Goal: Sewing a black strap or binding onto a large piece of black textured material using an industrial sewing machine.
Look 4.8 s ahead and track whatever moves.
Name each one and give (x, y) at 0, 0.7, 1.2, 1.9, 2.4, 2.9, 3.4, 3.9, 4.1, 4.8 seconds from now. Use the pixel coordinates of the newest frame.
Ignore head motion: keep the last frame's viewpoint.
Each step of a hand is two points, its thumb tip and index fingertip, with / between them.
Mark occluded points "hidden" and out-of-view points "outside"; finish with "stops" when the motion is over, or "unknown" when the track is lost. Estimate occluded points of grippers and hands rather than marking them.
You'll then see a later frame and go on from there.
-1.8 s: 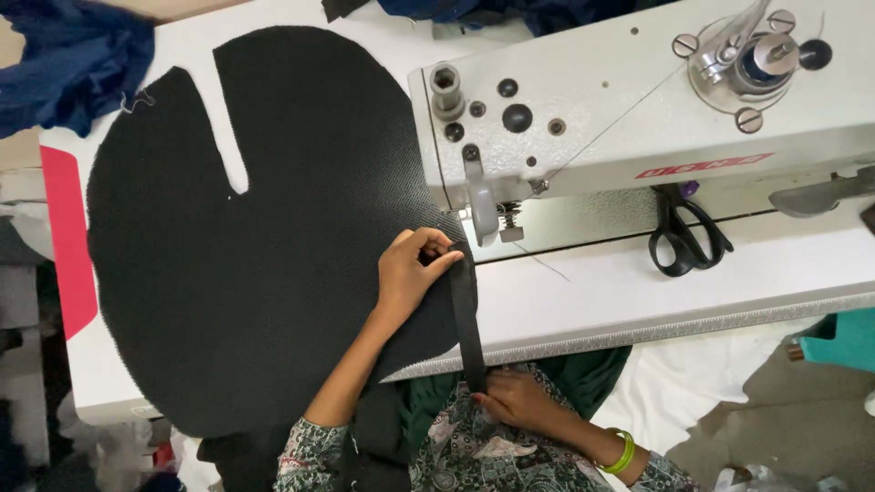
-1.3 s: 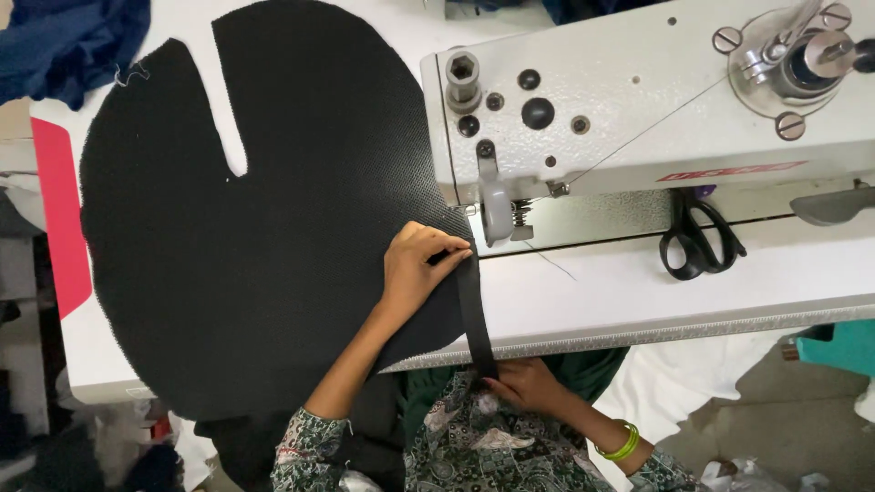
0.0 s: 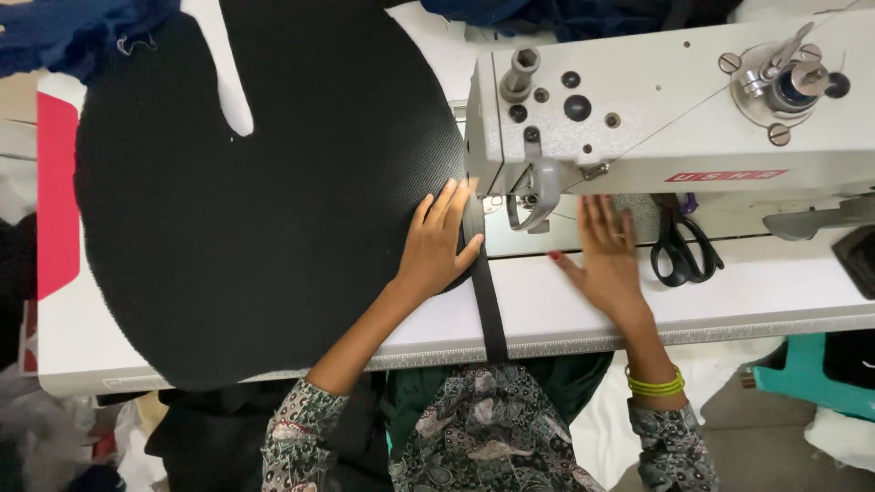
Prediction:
left hand: (480, 239)/(463, 186) (481, 225)/(470, 180) (488, 233)/(475, 191) (484, 228)/(471, 190) (484, 220)/(477, 187) stops
right hand: (542, 265)/(573, 211) (575, 251)/(619, 200) (576, 250)/(617, 198) (520, 311)/(502, 292) (521, 319)/(508, 303) stops

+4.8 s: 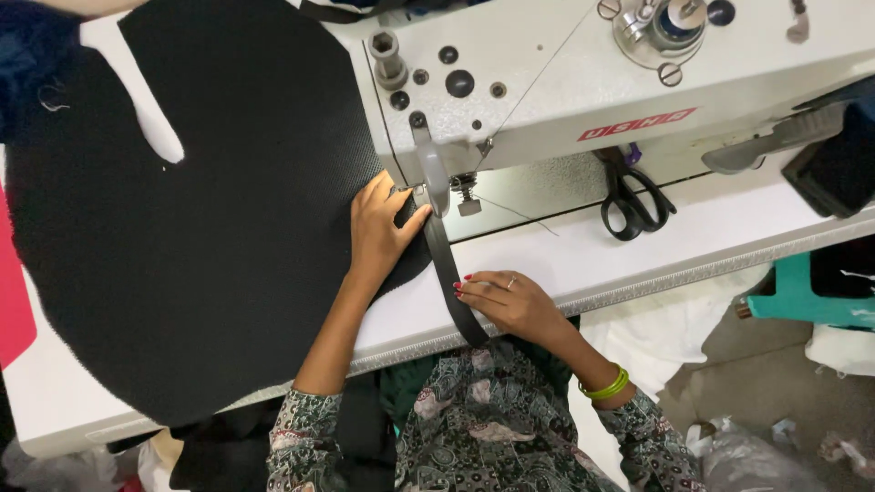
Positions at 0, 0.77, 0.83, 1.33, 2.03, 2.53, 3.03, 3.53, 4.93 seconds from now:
black binding strap: (448, 276) (442, 281) (442, 282) (442, 281) (449, 280) (453, 273) (480, 299) (469, 265) (469, 265)
black-handled scissors: (629, 194) (629, 194) (629, 194) (629, 194) (629, 194) (629, 194) (629, 194) (637, 207) (622, 212)
left hand: (427, 214)/(411, 194) (418, 206)/(405, 185) (413, 212)/(397, 186) (406, 214)/(398, 198) (409, 204)/(397, 196) (500, 357)/(503, 342) (504, 235)/(505, 230) (491, 231)/(490, 224) (252, 305)/(250, 303)
right hand: (481, 306)/(464, 299) (461, 298)/(451, 288) (462, 296)/(452, 287) (460, 299)/(451, 285) (469, 293)/(462, 277) (488, 297)/(471, 291) (673, 257)/(665, 248) (639, 228)/(642, 215) (635, 243)/(642, 218)

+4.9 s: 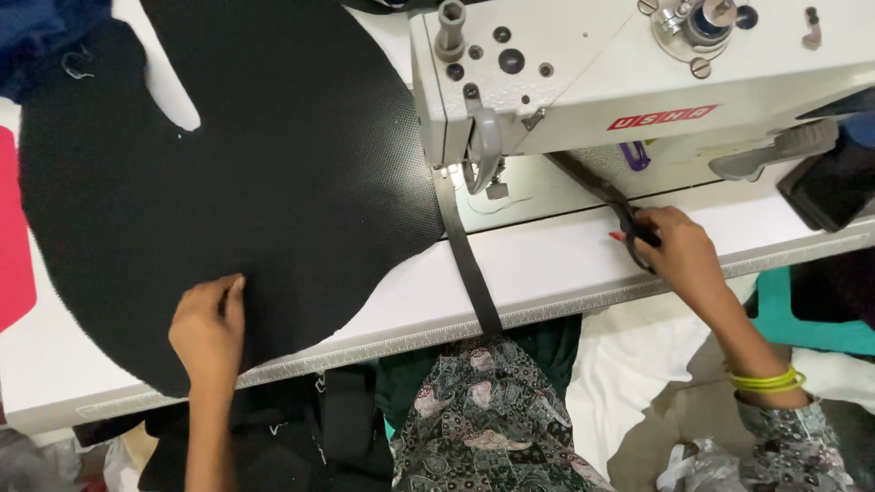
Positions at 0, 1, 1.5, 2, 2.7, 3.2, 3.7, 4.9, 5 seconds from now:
black-handled scissors: (622, 212) (606, 192) stops
left hand: (251, 284)/(249, 282) (431, 188)/(435, 188) (432, 190)/(431, 198) (440, 186)/(438, 193) (439, 186)/(435, 190) (435, 184)/(433, 191) (394, 134)/(397, 118) (436, 181)/(423, 159) (434, 178)/(423, 169)

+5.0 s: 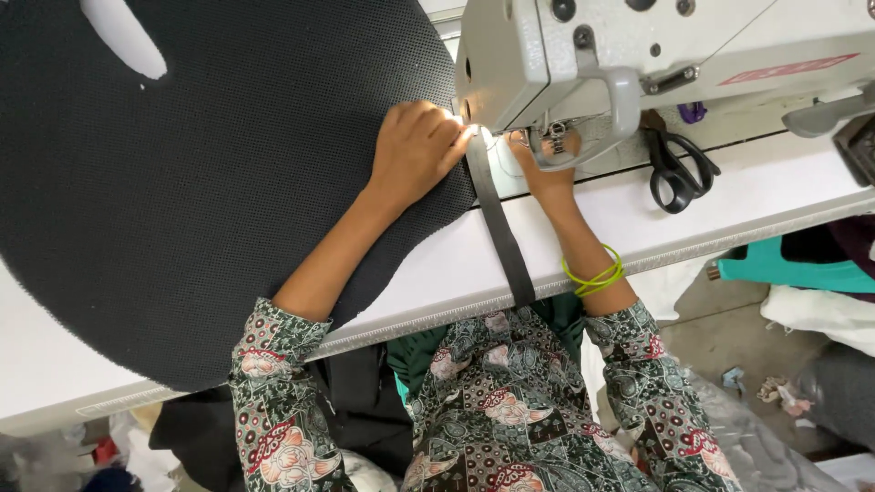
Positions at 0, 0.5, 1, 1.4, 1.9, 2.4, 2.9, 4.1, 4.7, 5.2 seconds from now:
large black mesh fabric panel: (205, 139) (205, 139) (205, 139) (205, 139) (205, 139) (203, 140) (204, 156) (213, 161) (212, 145) (228, 135)
black binding strap: (494, 221) (494, 221) (494, 221) (494, 221) (494, 221) (495, 227) (485, 243) (485, 249) (495, 237) (490, 214)
left hand: (468, 138)/(455, 127) (463, 139)/(461, 140) (485, 180)/(482, 177) (488, 192)/(492, 180) (497, 189)/(499, 178) (474, 151)/(444, 114) (469, 188)/(443, 139) (463, 194)/(440, 165) (482, 176)/(440, 149) (450, 211)/(437, 157)
right hand: (509, 142)/(527, 132) (514, 145)/(541, 120) (503, 136)/(514, 133) (491, 161)/(517, 134) (582, 174)/(590, 165) (659, 227)/(679, 217) (513, 207)/(542, 145) (530, 179)/(570, 133) (544, 169)/(575, 122) (495, 257)/(505, 253)

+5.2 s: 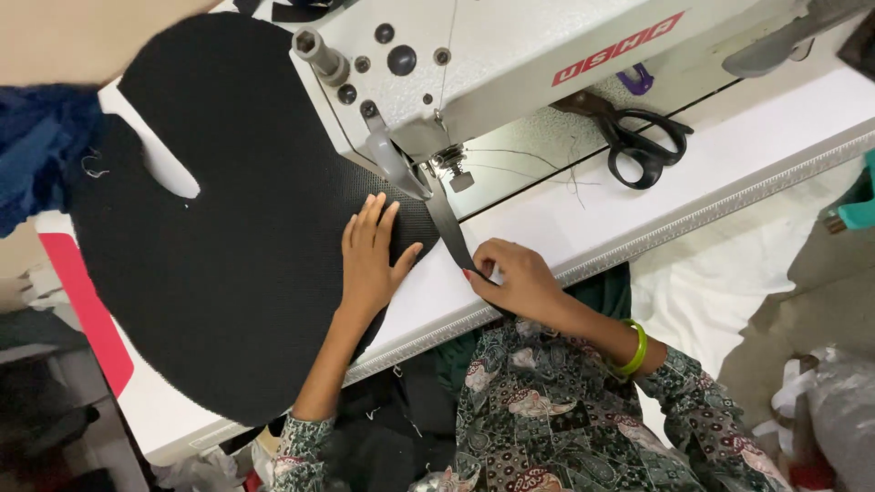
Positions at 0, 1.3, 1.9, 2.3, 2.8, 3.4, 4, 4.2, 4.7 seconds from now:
large black mesh fabric panel: (242, 221) (233, 220) (231, 247) (240, 252) (237, 256) (230, 258) (228, 267) stops
black binding strap: (454, 239) (418, 256) (425, 254) (434, 257) (437, 279) (488, 238) stops
left hand: (419, 244)/(391, 202) (419, 210)/(429, 186) (412, 212)/(422, 183) (396, 205)/(391, 188) (392, 283)/(386, 279) (435, 201)/(433, 198) (484, 271)/(475, 273) (479, 296)/(479, 297) (506, 270)/(508, 261)
right hand: (469, 277)/(480, 270) (391, 345)/(384, 275) (407, 337)/(396, 265) (405, 337)/(390, 257) (412, 334)/(392, 264) (523, 302)/(521, 246) (423, 204)/(406, 197) (462, 189)/(442, 201) (596, 211)/(587, 189)

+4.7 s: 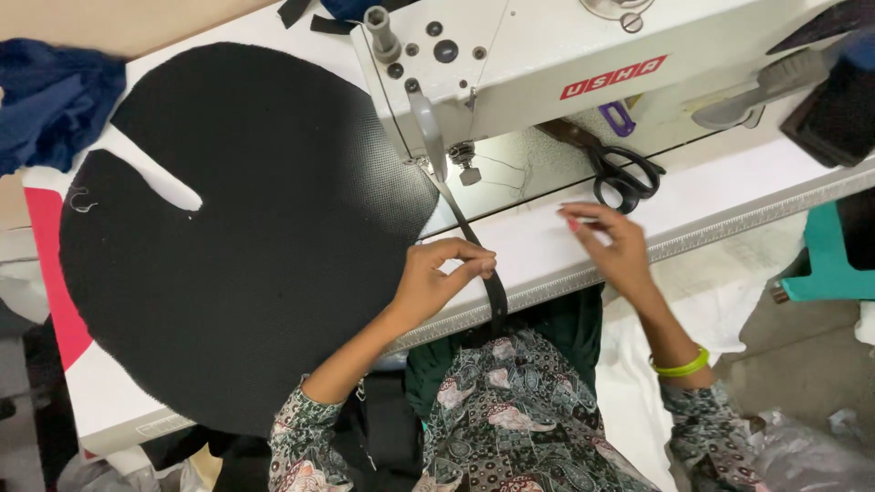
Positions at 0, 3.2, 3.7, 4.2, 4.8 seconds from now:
left hand: (490, 268)/(492, 260) (421, 185)/(417, 180) stops

